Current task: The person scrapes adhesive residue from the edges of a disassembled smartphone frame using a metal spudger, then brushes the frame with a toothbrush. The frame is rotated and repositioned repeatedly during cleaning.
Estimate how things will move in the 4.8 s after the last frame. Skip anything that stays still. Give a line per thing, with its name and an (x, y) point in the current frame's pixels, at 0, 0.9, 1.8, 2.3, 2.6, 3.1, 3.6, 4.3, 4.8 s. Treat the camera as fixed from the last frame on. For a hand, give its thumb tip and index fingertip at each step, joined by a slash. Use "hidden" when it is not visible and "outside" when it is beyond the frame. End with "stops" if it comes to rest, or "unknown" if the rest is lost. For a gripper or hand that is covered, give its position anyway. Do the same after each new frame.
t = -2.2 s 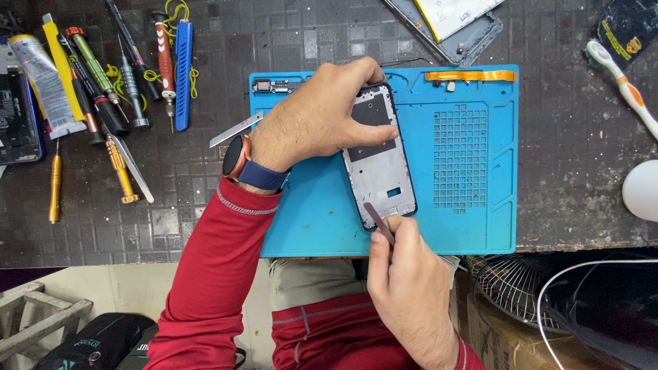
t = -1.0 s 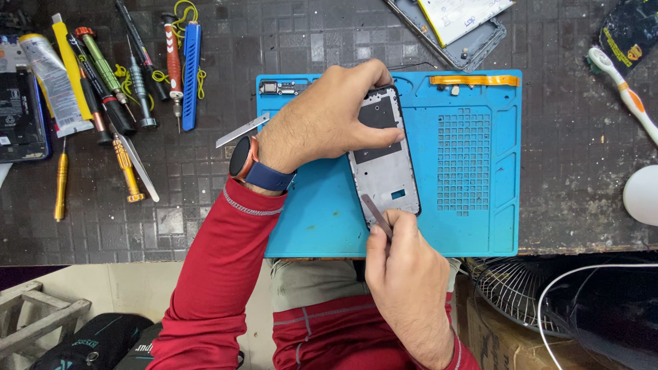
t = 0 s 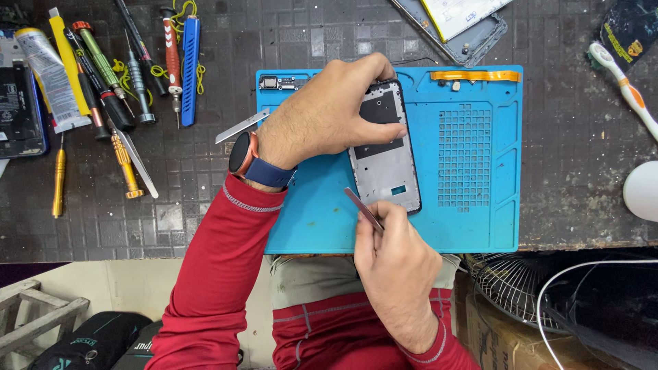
flat metal tweezers used as spudger: (370, 216) (422, 222) (378, 231) (392, 230) (427, 246) (395, 244) (396, 251) (429, 246) (403, 261)
left hand: (401, 131)/(388, 80) (399, 133)/(389, 81) (398, 129)/(382, 82) (400, 127)/(382, 78) (400, 128)/(383, 79) (399, 127)/(378, 78) (392, 126)/(365, 84) stops
right hand: (364, 217)/(376, 212) (410, 220)/(408, 229) (367, 226)/(378, 222) (385, 227)/(395, 224) (415, 235)/(418, 235) (381, 238)/(386, 221) (390, 241)/(391, 223) (411, 233)/(418, 231) (378, 237)/(393, 224)

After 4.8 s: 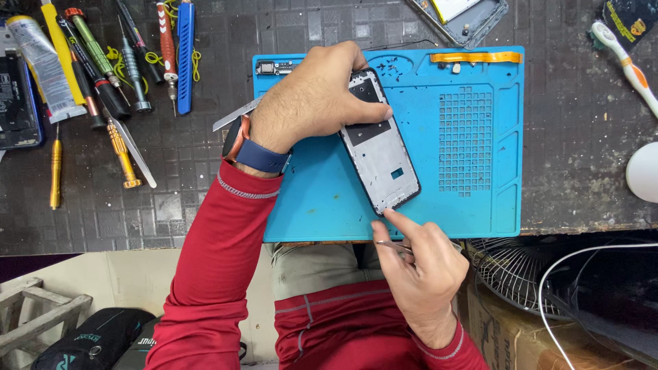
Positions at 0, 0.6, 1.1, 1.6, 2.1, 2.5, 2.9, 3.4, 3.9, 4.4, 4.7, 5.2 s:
flat metal tweezers used as spudger: (402, 248) (405, 245) (425, 237) (400, 245) (368, 225) (396, 212) (495, 191) (524, 196) (495, 187) (495, 187) (493, 186) (479, 175)
left hand: (385, 113)/(357, 69) (385, 115)/(357, 72) (386, 115)/(358, 71) (385, 116)/(356, 73) (387, 120)/(361, 79) (389, 123)/(367, 70) (389, 122)/(365, 75) (389, 124)/(364, 77) stops
right hand: (377, 225)/(392, 211) (388, 223)/(392, 214) (401, 218)/(405, 215) (383, 225)/(388, 214) (371, 230)/(381, 219) (390, 218)/(396, 205) (473, 178)/(489, 194) (501, 200)/(493, 189) (478, 188)/(481, 181) (479, 186)/(481, 181) (474, 185)/(479, 182) (463, 173)/(465, 174)

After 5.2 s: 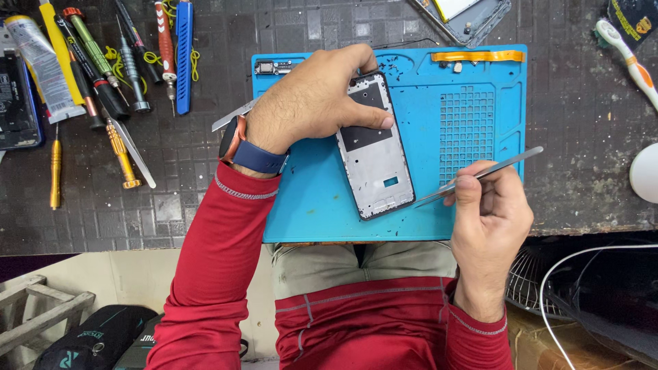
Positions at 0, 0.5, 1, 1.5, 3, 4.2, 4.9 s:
flat metal tweezers used as spudger: (479, 176) (488, 182) (487, 186) (491, 196) (406, 234) outside outside
left hand: (389, 128)/(364, 81) (390, 128)/(372, 71) (391, 127)/(375, 72) (391, 126)/(378, 74) (389, 126)/(368, 76) (399, 129)/(393, 75) (399, 119)/(395, 77)
right hand: (463, 174)/(465, 175) (472, 179)/(472, 181) (471, 183)/(473, 184) (473, 193)/(477, 193) (428, 228)/(415, 208) outside outside

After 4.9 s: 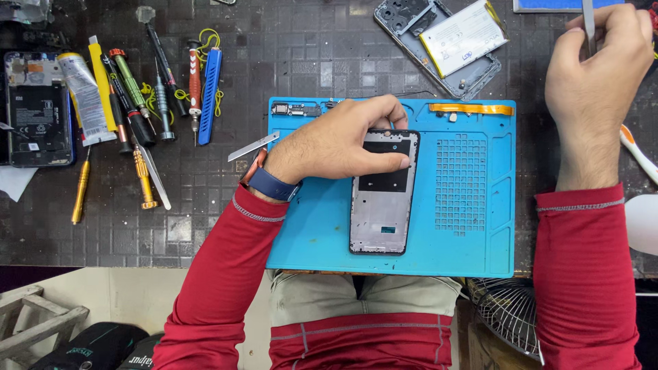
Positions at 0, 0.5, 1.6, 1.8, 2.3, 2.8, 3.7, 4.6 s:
smartphone frame with silver plate: (382, 191) (381, 194) (361, 171) (356, 190) (360, 222) (382, 177) (366, 160) (368, 165)
flat metal tweezers used as spudger: (589, 26) (468, 101) (448, 132) (465, 115) (432, 169) (449, 152) (494, 121) (446, 216)
left hand: (405, 165)/(402, 128) (400, 163)/(394, 132) (393, 147)/(402, 141) (384, 159)/(397, 158) (349, 209)/(401, 158) (354, 172)/(383, 102) (397, 132)/(380, 98) (403, 136)/(388, 101)
right hand: (592, 56)/(580, 55) (454, 100)/(464, 97) (432, 146)/(437, 136) (441, 138)/(446, 123) (426, 208)/(419, 190) (446, 183)/(450, 179) (470, 123)/(481, 118) (446, 214)/(444, 205)

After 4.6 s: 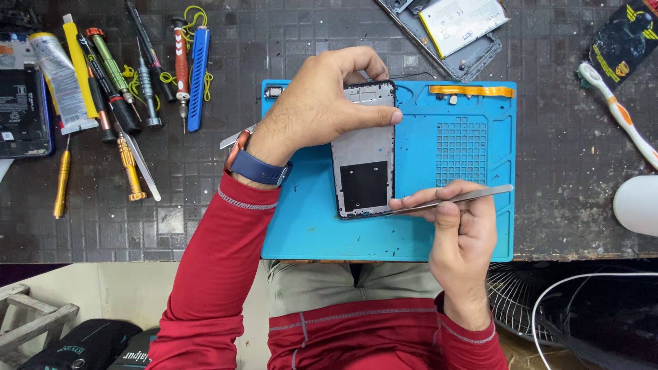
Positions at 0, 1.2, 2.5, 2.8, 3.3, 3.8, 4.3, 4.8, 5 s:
flat metal tweezers used as spudger: (444, 201) (438, 208) (441, 214) (432, 207) (411, 211) (408, 215) (408, 221) (409, 222) (409, 230)
left hand: (401, 119)/(384, 82) (398, 120)/(382, 86) (399, 123)/(381, 86) (401, 124)/(377, 93) (405, 125)/(387, 92) stops
right hand: (444, 200)/(443, 190) (432, 209)/(432, 200) (421, 212)/(430, 205) (408, 216)/(429, 198) (392, 217)/(408, 200) (386, 221)/(402, 207) (386, 224)/(403, 211) (387, 222)/(405, 212) (388, 228)/(405, 220)

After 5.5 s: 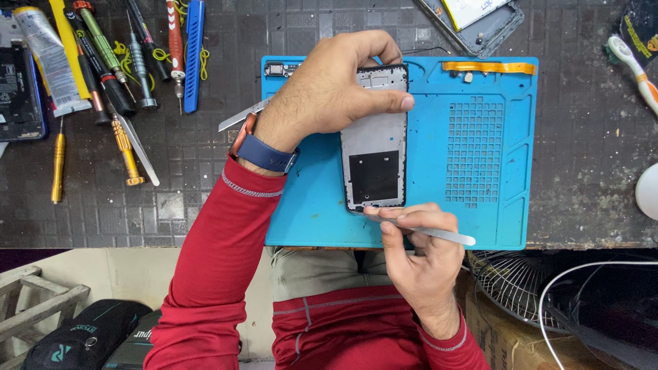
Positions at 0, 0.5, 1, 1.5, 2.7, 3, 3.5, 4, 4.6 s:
flat metal tweezers used as spudger: (414, 227) (412, 227) (389, 260) (398, 258) (343, 223) (342, 220) (367, 217) (418, 219) (490, 230)
right hand: (385, 221)/(404, 216) (382, 221)/(399, 214) (366, 241)/(387, 253) (375, 239)/(400, 243) (349, 227)/(360, 224) (349, 223)/(359, 219) (366, 218)/(372, 210) (404, 226)/(405, 223) (473, 242)/(479, 267)

